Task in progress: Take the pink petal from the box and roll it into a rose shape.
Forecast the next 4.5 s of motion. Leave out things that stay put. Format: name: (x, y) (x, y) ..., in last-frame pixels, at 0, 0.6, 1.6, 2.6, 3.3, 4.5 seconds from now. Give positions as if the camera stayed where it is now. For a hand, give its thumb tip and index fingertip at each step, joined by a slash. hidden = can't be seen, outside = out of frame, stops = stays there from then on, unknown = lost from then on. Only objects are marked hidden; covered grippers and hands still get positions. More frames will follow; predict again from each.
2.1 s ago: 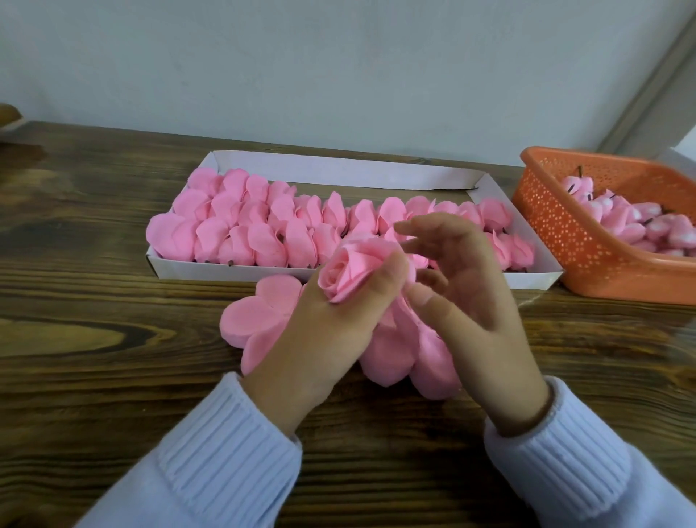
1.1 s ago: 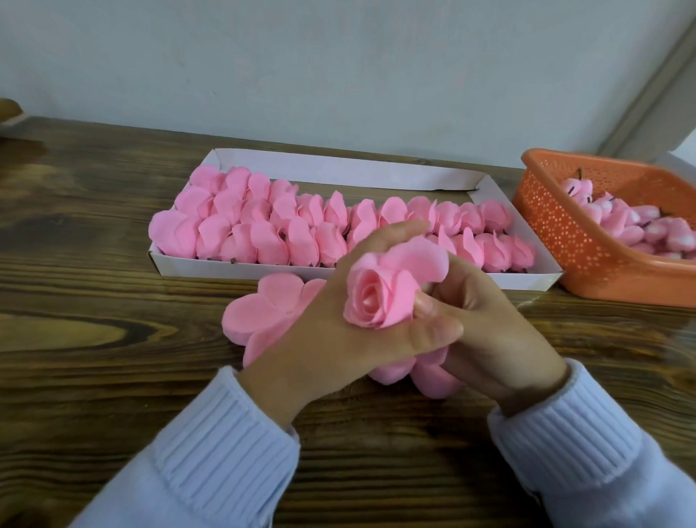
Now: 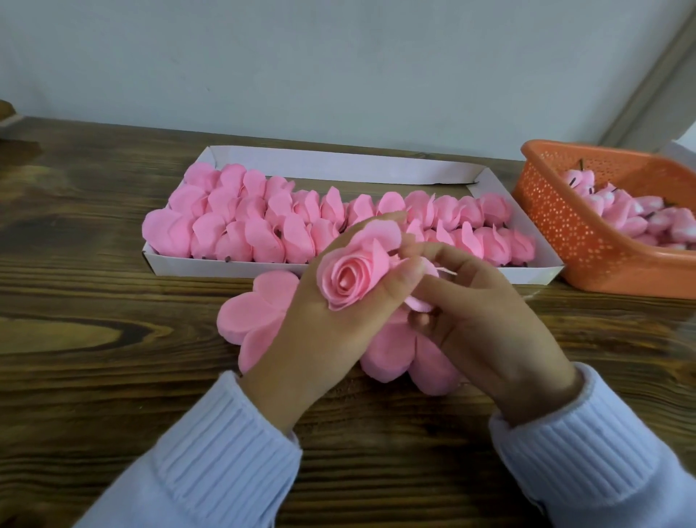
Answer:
left hand: (428, 265)/(423, 240) (440, 288)/(438, 279) (435, 287)/(414, 271) (430, 276)/(442, 262) (437, 290)/(433, 281) (419, 269)/(412, 299)
right hand: (397, 280)/(394, 263) (422, 247)/(455, 225) (383, 257)/(369, 269) (375, 276)/(345, 301) (371, 281)/(344, 288) (370, 274)/(340, 317)

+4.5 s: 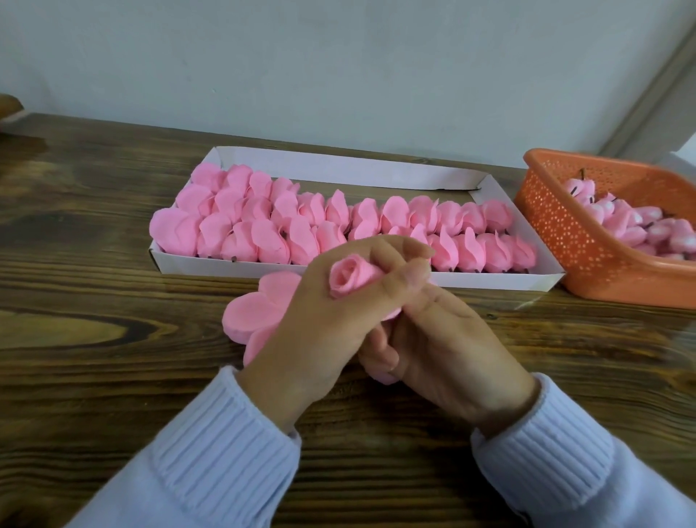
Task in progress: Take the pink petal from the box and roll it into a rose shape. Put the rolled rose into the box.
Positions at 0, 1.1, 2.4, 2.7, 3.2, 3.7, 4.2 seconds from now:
pink rolled rose: (359, 279) (411, 247) (310, 180) (313, 182) (309, 190) stops
left hand: (428, 273)/(421, 302) (433, 244)/(428, 215) (318, 179)/(316, 180) (323, 181)/(317, 182) (320, 179)/(316, 172) (325, 156)/(308, 187) (263, 1)/(298, 33)
right hand: (378, 276)/(347, 318) (416, 242)/(389, 286) (392, 269)/(367, 276) (389, 274)/(365, 280) (386, 279)/(361, 286) (387, 278)/(363, 284) (404, 273)/(377, 272)

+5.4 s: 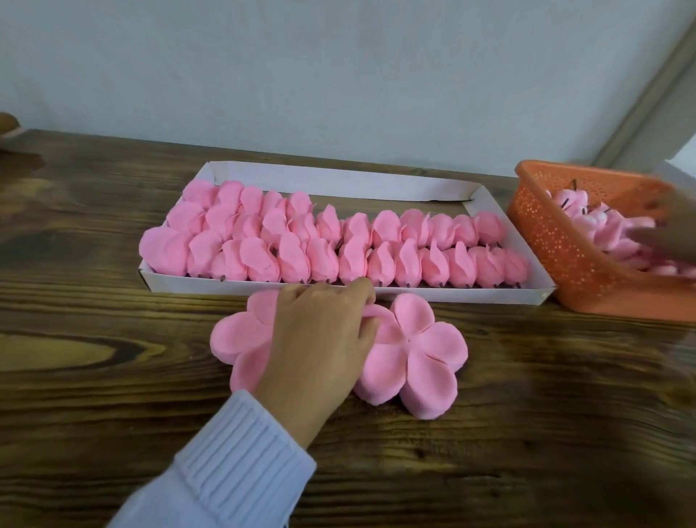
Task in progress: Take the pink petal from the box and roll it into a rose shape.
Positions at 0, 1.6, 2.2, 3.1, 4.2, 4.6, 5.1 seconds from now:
pink rose bud with wire stem: hidden hidden (429, 311) (474, 314) (479, 265) (458, 272) (431, 285)
pink five-lobed petal sheet: (410, 347) hidden (400, 352) (408, 330) (365, 287) (379, 298) (381, 303)

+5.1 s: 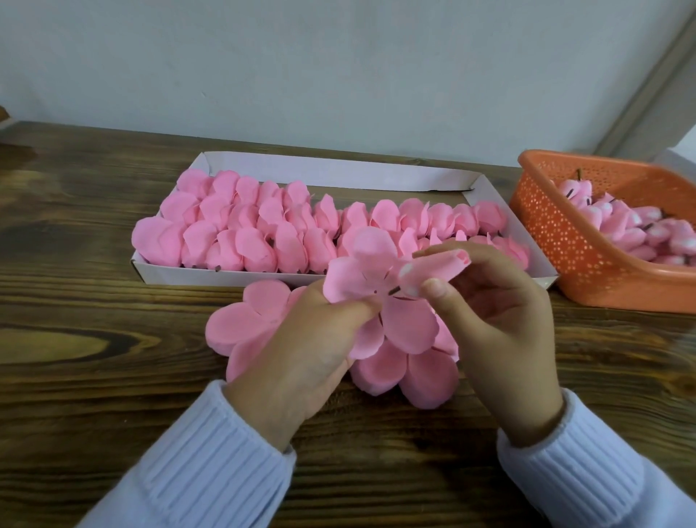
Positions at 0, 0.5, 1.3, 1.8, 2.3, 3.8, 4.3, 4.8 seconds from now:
pink rose bud with wire stem: (432, 271) (420, 275) (399, 292) (410, 285) (399, 300) (359, 263) (409, 272) (386, 298)
pink five-lobed petal sheet: (381, 292) (387, 293) (389, 308) (395, 307) (406, 304) (390, 285) (415, 304) (408, 325)
left hand: (387, 300)/(393, 282) (373, 310)/(394, 285) (389, 325)/(427, 298) (382, 292)/(406, 273) (420, 327)/(432, 293) (397, 249)/(413, 258) (458, 339)/(452, 282) (446, 316)/(465, 314)
right hand: (415, 279)/(422, 255) (410, 278)/(414, 253) (389, 300)/(383, 283) (398, 293)/(397, 276) (389, 304)/(384, 278) (402, 309)/(414, 257) (420, 297)/(399, 254) (403, 331)/(363, 286)

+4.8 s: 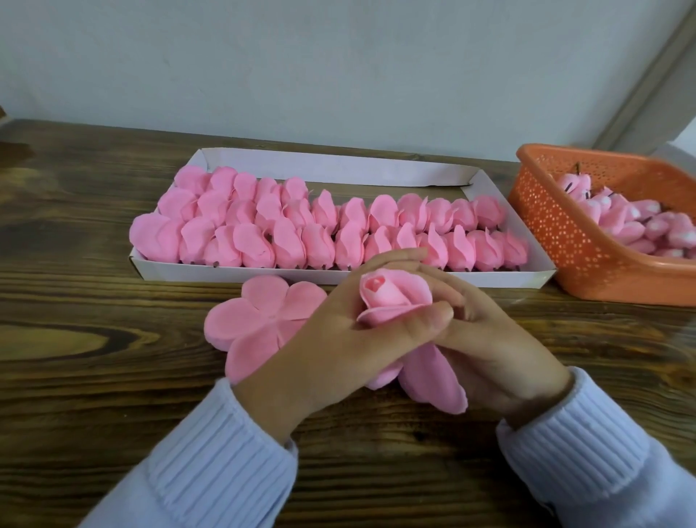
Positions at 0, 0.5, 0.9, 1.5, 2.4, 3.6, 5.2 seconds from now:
pink rose bud with wire stem: (384, 292) (368, 275) (377, 279) (364, 268) (361, 273) (351, 280) (408, 318)
pink five-lobed petal sheet: (406, 318) (393, 283) (400, 291) (392, 285) (390, 284) (380, 273) (408, 321)
left hand: (443, 308)/(462, 307) (417, 277)/(417, 236) (437, 291)/(428, 264) (418, 267)/(448, 267) (419, 276)/(444, 284) (417, 269)/(428, 288) (460, 353)/(471, 315)
right hand: (400, 324)/(361, 280) (418, 277)/(434, 251) (433, 272)/(466, 246) (442, 275)/(472, 257) (441, 279)/(444, 254) (412, 288)/(399, 282) (420, 296)/(421, 240)

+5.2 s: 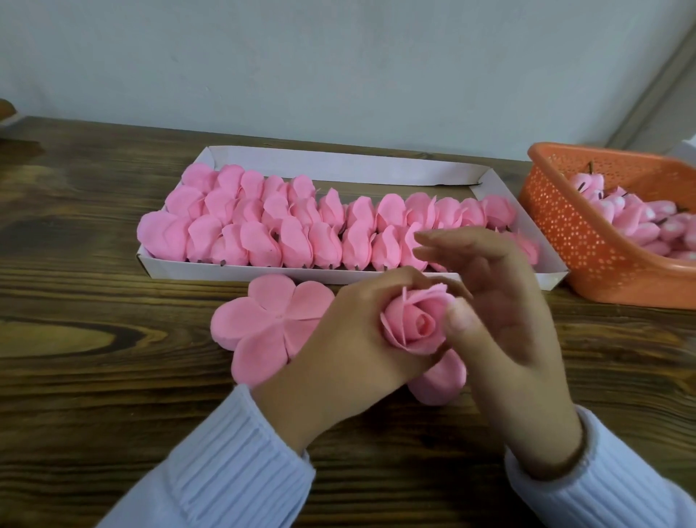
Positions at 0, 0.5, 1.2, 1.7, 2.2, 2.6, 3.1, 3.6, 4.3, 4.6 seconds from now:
pink rose bud with wire stem: (418, 320) (376, 295) (380, 297) (367, 295) (254, 256) (254, 264) (257, 260) (328, 279) (339, 271) (319, 267)
pink five-lobed petal sheet: (418, 323) (376, 300) (382, 301) (368, 298) hidden hidden hidden hidden hidden hidden
pink five-lobed petal sheet: (277, 320) (277, 320) (277, 320) (277, 320) (277, 320) (301, 327) (304, 309) (381, 249) (398, 267) (405, 290)
left hand: (471, 357)/(484, 318) (444, 288)/(432, 295) (460, 301)/(462, 302) (447, 286)/(445, 324) (241, 197)/(265, 211) (233, 210)/(242, 242) (234, 201)/(251, 237) (346, 217)/(350, 272) (378, 243)/(349, 297) (358, 210)/(376, 211)
right hand: (431, 299)/(432, 241) (419, 268)/(373, 262) (394, 300)/(357, 307) (399, 312)/(362, 323) (370, 271)/(360, 276) (308, 275)/(308, 270) (324, 248)/(326, 258) (431, 214)/(427, 230) (398, 272)/(427, 222) (404, 266)/(415, 237)

